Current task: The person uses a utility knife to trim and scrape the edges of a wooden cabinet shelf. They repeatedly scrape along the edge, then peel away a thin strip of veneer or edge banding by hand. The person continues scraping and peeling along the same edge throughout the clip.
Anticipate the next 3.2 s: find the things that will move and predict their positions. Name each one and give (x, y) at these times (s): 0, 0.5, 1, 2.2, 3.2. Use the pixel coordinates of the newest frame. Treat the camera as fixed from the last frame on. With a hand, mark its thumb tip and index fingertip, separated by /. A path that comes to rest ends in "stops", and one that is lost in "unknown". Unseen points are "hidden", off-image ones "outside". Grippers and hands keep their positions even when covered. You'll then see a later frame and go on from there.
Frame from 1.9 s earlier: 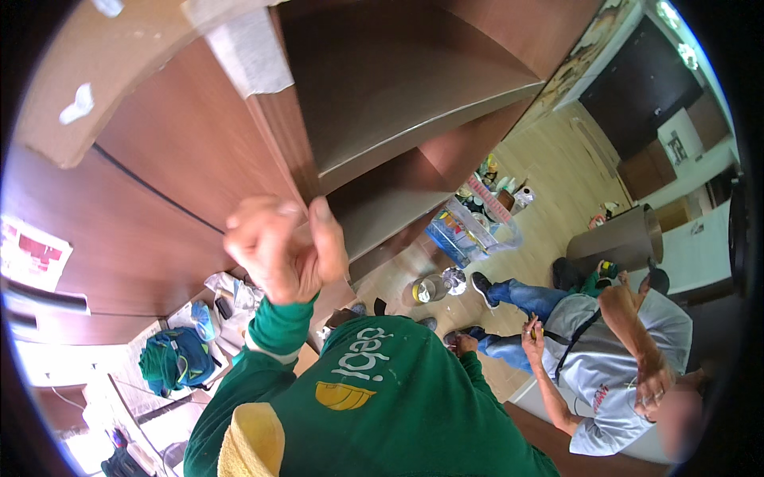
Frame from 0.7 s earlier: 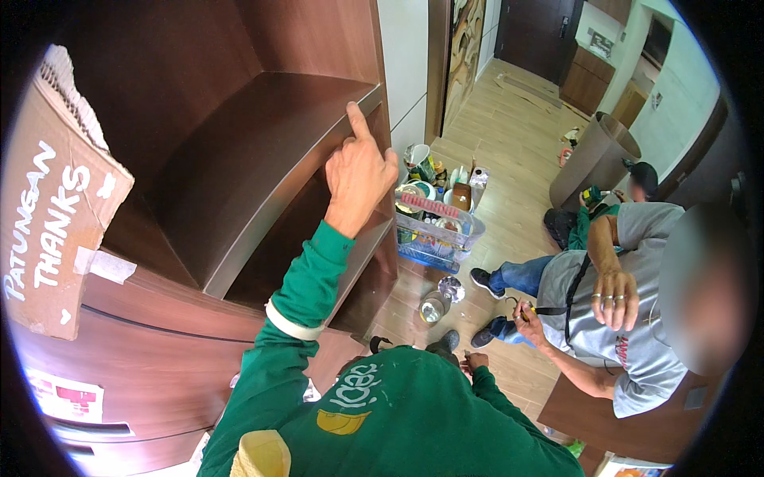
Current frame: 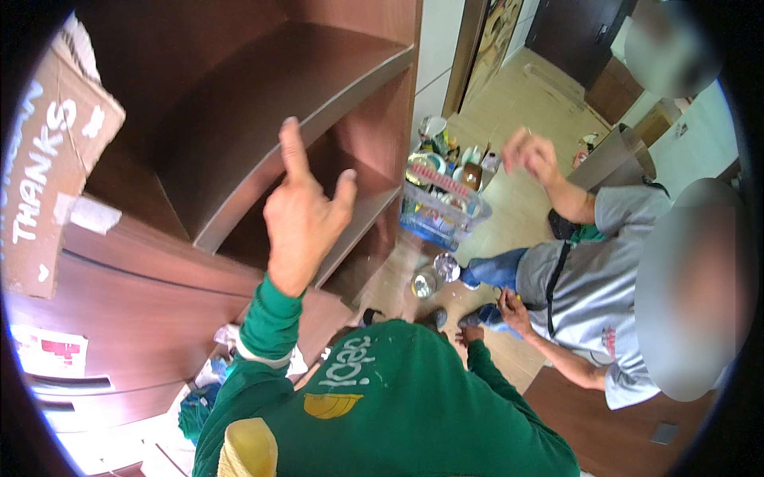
left hand: (345, 177)/(282, 122) (194, 268)/(179, 275) (232, 257)/(211, 264) (336, 294)/(308, 271) (348, 296)/(327, 263)
right hand: (458, 322)/(457, 329) (452, 334)/(450, 337) (466, 357)/(462, 357) (470, 399)/(477, 390) (458, 358)/(452, 365)

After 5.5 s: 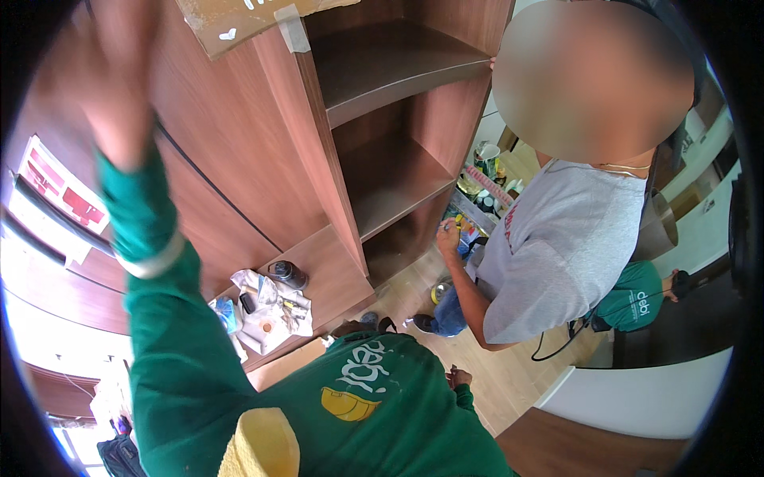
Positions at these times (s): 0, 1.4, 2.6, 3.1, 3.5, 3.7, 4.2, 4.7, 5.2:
utility knife blade: hidden hidden hidden hidden hidden hidden (415, 289) (316, 164) (317, 154)
left hand: (218, 23)/outside (366, 166)/(327, 122) (349, 177)/(324, 125) (345, 177)/(324, 126) (348, 178)/(325, 125) (341, 184)/(319, 133) (329, 216)/(327, 199) (311, 167)/(311, 164) (311, 159)/(307, 160)
right hand: (455, 368)/(451, 368) (458, 368)/(454, 369) (446, 362)/(441, 368) (438, 350)/(435, 357) (439, 352)/(433, 360) (438, 353)/(432, 361) (419, 279)/(407, 279) (316, 174)/(314, 168) (322, 165)/(315, 168)

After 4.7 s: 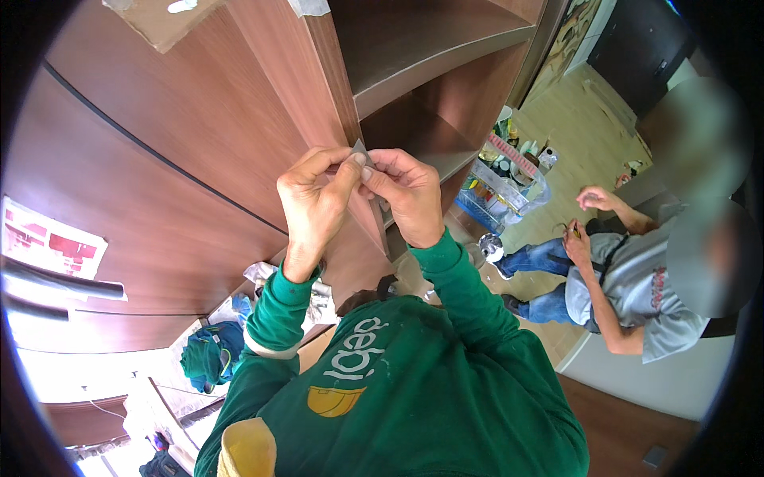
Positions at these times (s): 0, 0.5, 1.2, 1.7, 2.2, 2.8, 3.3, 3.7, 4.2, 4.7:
utility knife blade: (361, 153) (359, 139) (356, 139) (358, 137) (352, 144) (356, 143) (366, 146) (361, 135) (368, 136) (364, 129)
left hand: (356, 157)/(354, 153) (353, 146)/(346, 147) (353, 147)/(346, 149) (357, 147)/(351, 148) (350, 154)/(343, 155) (353, 149)/(344, 152) (363, 151)/(356, 150) (361, 143)/(352, 146) (372, 147)/(363, 145) (362, 141)/(354, 136)
right hand: (363, 168)/(357, 157) (367, 153)/(356, 157) (367, 154)/(356, 159) (368, 150)/(360, 154) (363, 159)/(354, 161) (354, 164)/(346, 167) (374, 163)/(366, 161) (359, 158)/(352, 159) (381, 162)/(371, 167) (365, 155)/(354, 157)

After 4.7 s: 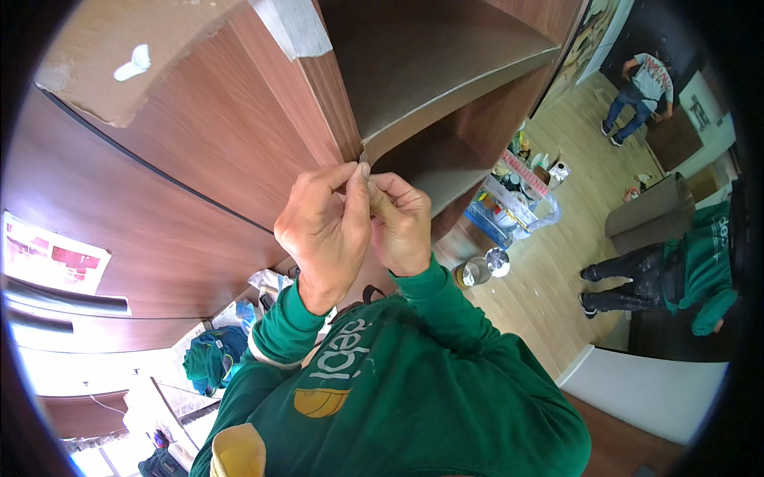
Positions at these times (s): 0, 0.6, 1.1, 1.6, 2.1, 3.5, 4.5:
utility knife blade: (364, 159) (365, 169) (368, 167) (441, 240) (531, 262) (544, 202) (378, 112)
brown edge banding strip: (456, 98) (456, 98) (456, 98) (456, 98) (456, 98) (456, 98) (440, 100)
left hand: (361, 173)/(353, 169) (361, 188)/(352, 181) (367, 184)/(358, 175) (405, 191)/(343, 154) (366, 157)/(319, 137) (366, 150)/(339, 135) (373, 153)/(360, 147)
right hand: (366, 185)/(355, 185) (375, 192)/(363, 195) (373, 192)/(363, 198) (452, 253)/(443, 253) (539, 272)/(530, 269) (561, 221)/(547, 223) (398, 75)/(398, 82)

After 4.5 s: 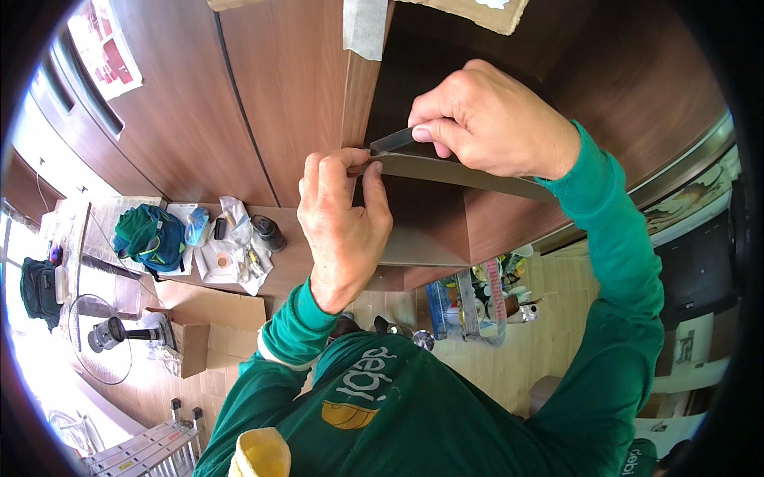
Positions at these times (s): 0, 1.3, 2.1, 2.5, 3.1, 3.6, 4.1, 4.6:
utility knife blade: (393, 141) (406, 140) (438, 152) (466, 155) (416, 135) (409, 153) (475, 161) (493, 135)
brown edge banding strip: (460, 174) (471, 176) (473, 177) (476, 178) (481, 177) (471, 177) (479, 180) (480, 177)
left hand: (369, 169)/(361, 156) (378, 172)/(367, 163) (373, 172)/(364, 170) (372, 175)/(368, 168) (372, 174)/(367, 171) (373, 172)/(366, 170) (374, 176)/(367, 176) (373, 183)/(369, 162)
right hand: (428, 125)/(426, 131) (440, 124)/(443, 132) (474, 142)/(480, 147) (507, 144)/(502, 147) (459, 119)/(455, 123) (448, 134)/(450, 138) (519, 155)/(509, 160) (541, 132)/(533, 134)

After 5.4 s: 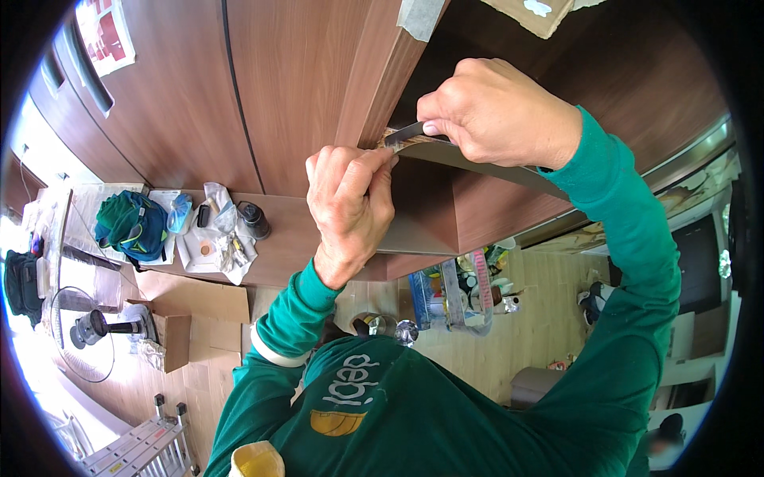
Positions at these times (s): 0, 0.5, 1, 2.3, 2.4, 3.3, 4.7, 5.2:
utility knife blade: (406, 132) (454, 142) (417, 141) (451, 130) (436, 135) (485, 151) (436, 149) (496, 152)
brown edge banding strip: (480, 165) (481, 162) (484, 166) (480, 161) (480, 161) (484, 163) (461, 161) (492, 166)
left hand: (384, 161)/(386, 155) (386, 167)/(390, 159) (388, 168)/(391, 157) (390, 170)/(394, 158) (391, 170)/(393, 156) (389, 172)/(387, 157) (404, 181)/(404, 165) (398, 179)/(397, 163)
right hand: (436, 120)/(447, 126) (486, 136)/(488, 139) (454, 129)/(456, 128) (507, 125)/(487, 119) (490, 125)/(477, 125) (526, 151)/(520, 150) (474, 141)/(473, 137) (539, 152)/(535, 151)

